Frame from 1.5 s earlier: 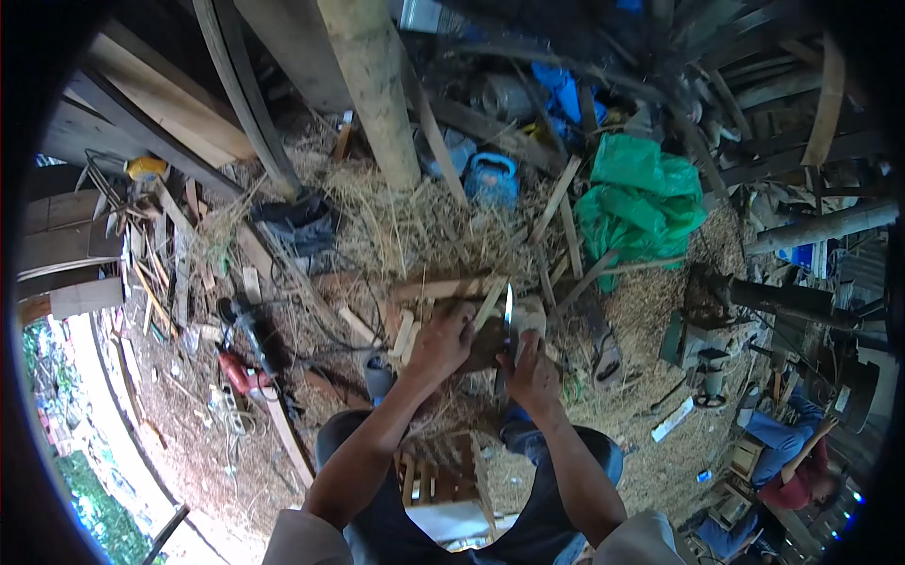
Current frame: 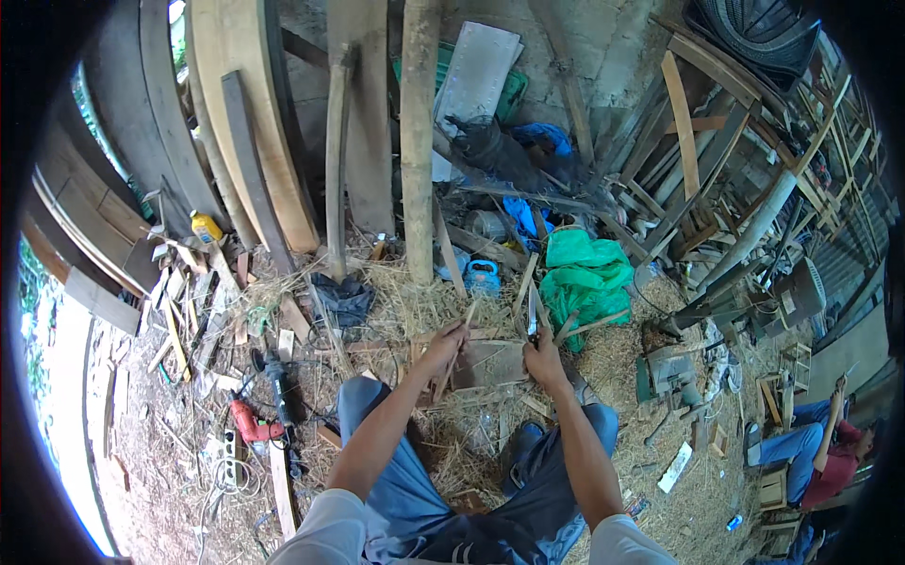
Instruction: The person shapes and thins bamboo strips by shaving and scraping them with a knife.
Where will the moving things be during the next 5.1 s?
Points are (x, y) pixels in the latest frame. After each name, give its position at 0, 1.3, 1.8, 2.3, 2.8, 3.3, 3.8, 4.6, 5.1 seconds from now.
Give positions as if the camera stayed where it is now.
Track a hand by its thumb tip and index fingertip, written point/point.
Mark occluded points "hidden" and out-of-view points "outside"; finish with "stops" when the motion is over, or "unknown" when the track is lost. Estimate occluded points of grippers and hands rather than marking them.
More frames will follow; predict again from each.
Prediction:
knife with black handle: (533, 325) (547, 344) (534, 356) (530, 341) (529, 371) (529, 362) (509, 344) (565, 334) (579, 326)
wide flat bamboo strip: (455, 350) (485, 343) (473, 324) (480, 312) (493, 348) (498, 347) (507, 351) (527, 361) (527, 361)
thin bamboo stick: hidden hidden hidden hidden hidden hidden (458, 303) (511, 333) (536, 319)
left hand: (465, 326)/(475, 328) (476, 321)/(475, 310) (435, 280)/(438, 279) (460, 287)/(461, 274) (444, 371)/(433, 365) (448, 361)/(441, 360) (484, 333)/(484, 332) (458, 314)/(450, 286) (508, 355)/(512, 351)
right hand: (527, 345)/(535, 333) (543, 348)/(546, 344) (524, 377)/(523, 370) (530, 350)/(538, 353) (524, 376)/(530, 376) (522, 367)/(531, 364) (498, 355)/(500, 349) (554, 346)/(549, 345) (583, 332)/(575, 322)

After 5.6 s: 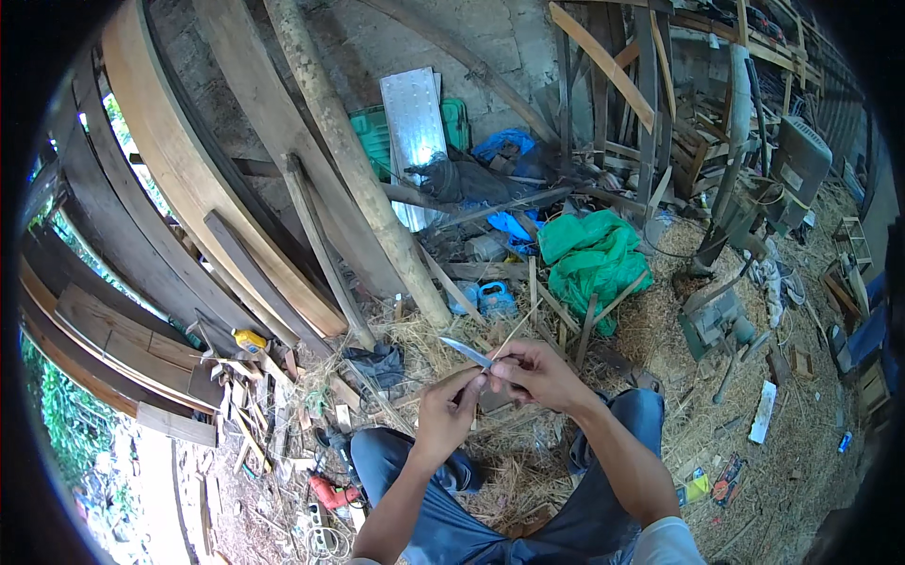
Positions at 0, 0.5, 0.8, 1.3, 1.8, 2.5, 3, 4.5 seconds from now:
knife with black handle: (492, 366) (510, 362) (587, 306) (489, 382) (519, 367) (556, 336) (500, 375) (527, 344)
thin bamboo stick: (506, 342) (510, 360) (465, 356) (495, 352) (480, 360) (476, 369) (501, 363) (471, 370)
left hand: (478, 382)/(481, 372) (474, 409)/(481, 394) (439, 404)/(443, 391) (474, 401)/(475, 391) (462, 404)/(464, 397) (450, 416)/(453, 406) (470, 419)/(474, 398) (458, 416)/(460, 411)
right hand: (495, 367)/(487, 365) (514, 361)/(519, 377) (590, 299)/(579, 298) (486, 382)/(477, 385) (510, 355)/(498, 349) (547, 329)/(539, 324) (495, 368)/(493, 377) (528, 338)/(519, 334)

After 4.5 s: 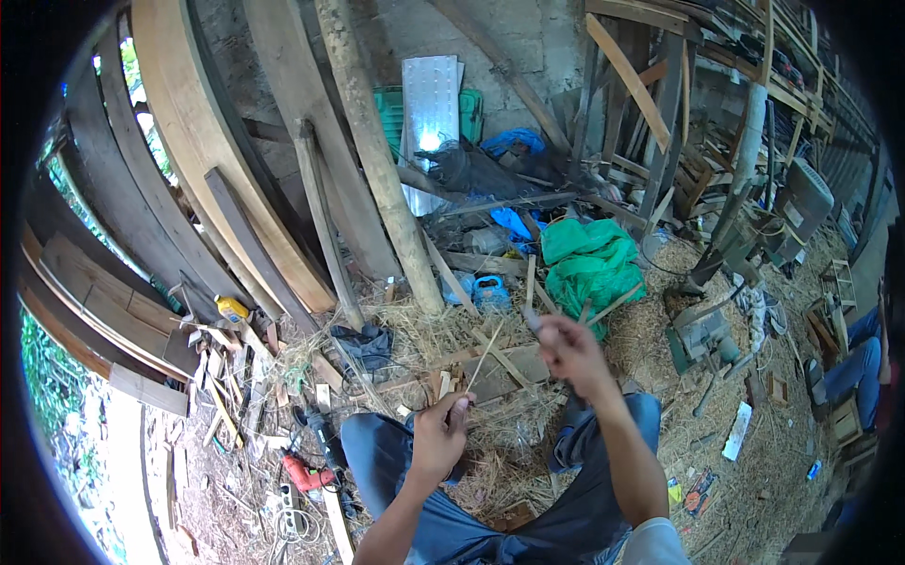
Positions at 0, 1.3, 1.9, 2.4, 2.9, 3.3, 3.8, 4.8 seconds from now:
knife with black handle: (543, 336) (512, 362) (548, 329) (505, 372) (515, 363) (539, 344) (502, 379) (570, 342)
thin bamboo stick: (484, 357) (506, 361) (482, 354) (501, 358) (503, 360) (496, 364) (499, 367) (490, 391)
left hand: (467, 403)/(469, 398) (483, 402)/(488, 400) (468, 394)/(476, 397) (483, 396)/(487, 402) (487, 400)/(491, 408) (474, 401)/(480, 411) (481, 398)/(487, 403) (465, 421)/(466, 417)
right hand: (546, 331)/(536, 326) (509, 353)/(507, 359) (551, 321)/(542, 328) (498, 365)/(488, 370) (505, 359)/(509, 373) (539, 331)/(527, 339) (496, 371)/(495, 380) (561, 313)/(555, 327)

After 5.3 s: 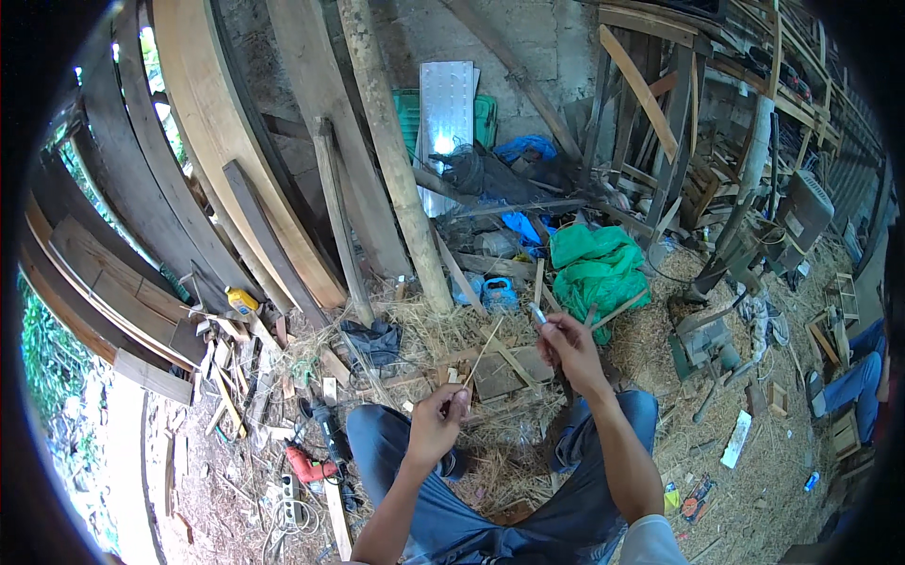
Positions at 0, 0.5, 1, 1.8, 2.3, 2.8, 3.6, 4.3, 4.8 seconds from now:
knife with black handle: (547, 333) (513, 365) (523, 364) (538, 342) (524, 361) (547, 349) (517, 370) stops
thin bamboo stick: (482, 353) (500, 371) (505, 377) (482, 357) (500, 373) (485, 368) (503, 371) (499, 370) (493, 369)
left hand: (462, 395)/(467, 394) (481, 405)/(481, 401) (483, 409)/(482, 406) (460, 397)/(460, 396) (478, 407)/(482, 409) (471, 410)/(476, 404) (487, 401)/(494, 401) (483, 400)/(489, 405) (476, 403)/(478, 401)
right hand: (547, 326)/(539, 327) (506, 360)/(502, 371) (517, 354)/(515, 363) (533, 330)/(524, 339) (517, 343)/(506, 351) (545, 328)/(537, 331) (506, 361)/(504, 366) (512, 350)/(511, 360) (513, 353)/(504, 352)

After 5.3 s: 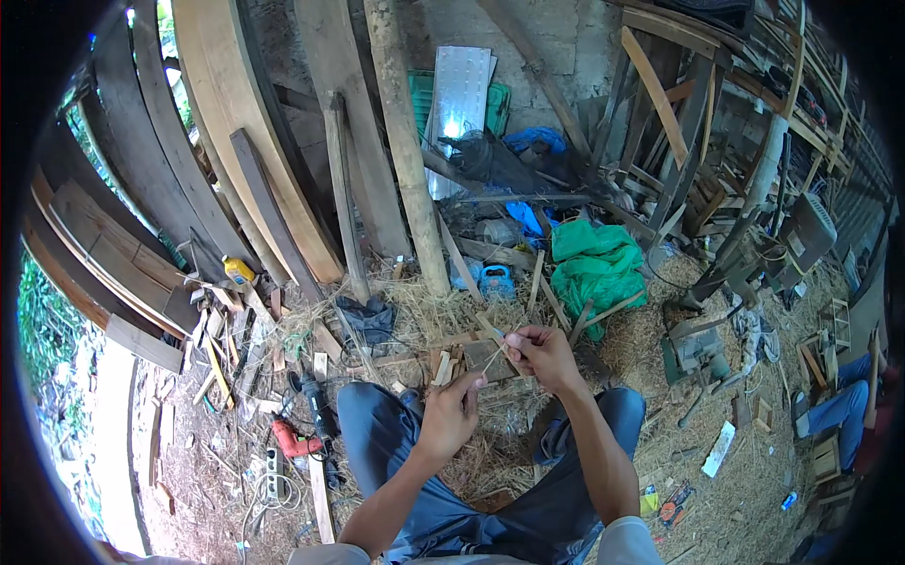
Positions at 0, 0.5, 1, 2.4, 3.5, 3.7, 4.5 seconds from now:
knife with black handle: (520, 355) (603, 313) (563, 318) (482, 330) (465, 354) (491, 333) (486, 356)
thin bamboo stick: (496, 355) (424, 341) (386, 368) (429, 331) (483, 297) (478, 340) (469, 338)
left hand: (477, 385)/(479, 376) (409, 380)/(410, 375) (382, 357)/(386, 349) (378, 320)/(381, 318) (451, 361)/(451, 360) (449, 381)/(449, 382) (444, 388)/(450, 387)
right hand: (509, 337)/(507, 343) (605, 289)/(598, 299) (559, 300)/(552, 305) (479, 341)/(476, 334) (465, 358)/(452, 347) (486, 337)/(477, 336) (479, 338)/(468, 331)

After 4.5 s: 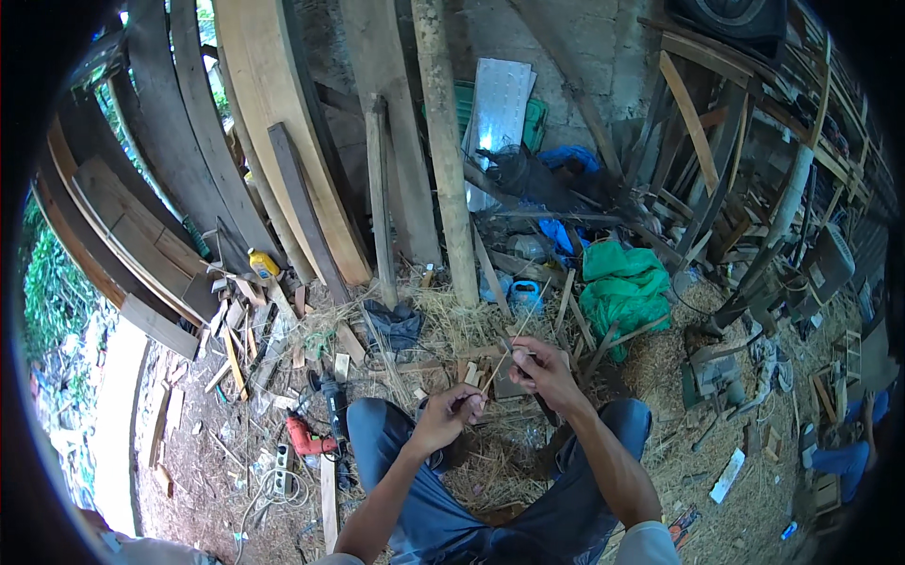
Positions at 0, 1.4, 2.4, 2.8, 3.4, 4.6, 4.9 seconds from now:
knife with black handle: (523, 370) (619, 335) (525, 347) (542, 352) (543, 354) (529, 357) (522, 359)
thin bamboo stick: (506, 352) (491, 386) (517, 348) (545, 335) (541, 338) (532, 332) (540, 334)
left hand: (479, 399)/(484, 399) (469, 411)/(475, 415) (507, 353)/(511, 358) (508, 361)/(505, 359) (504, 370)/(502, 366) (494, 365)/(493, 359) (498, 375)/(499, 364)
right hand: (518, 352)/(507, 345) (611, 306)/(606, 313) (522, 338)/(519, 344) (531, 338)/(532, 352) (534, 341)/(533, 347) (527, 345)/(523, 348) (520, 350)/(515, 354)

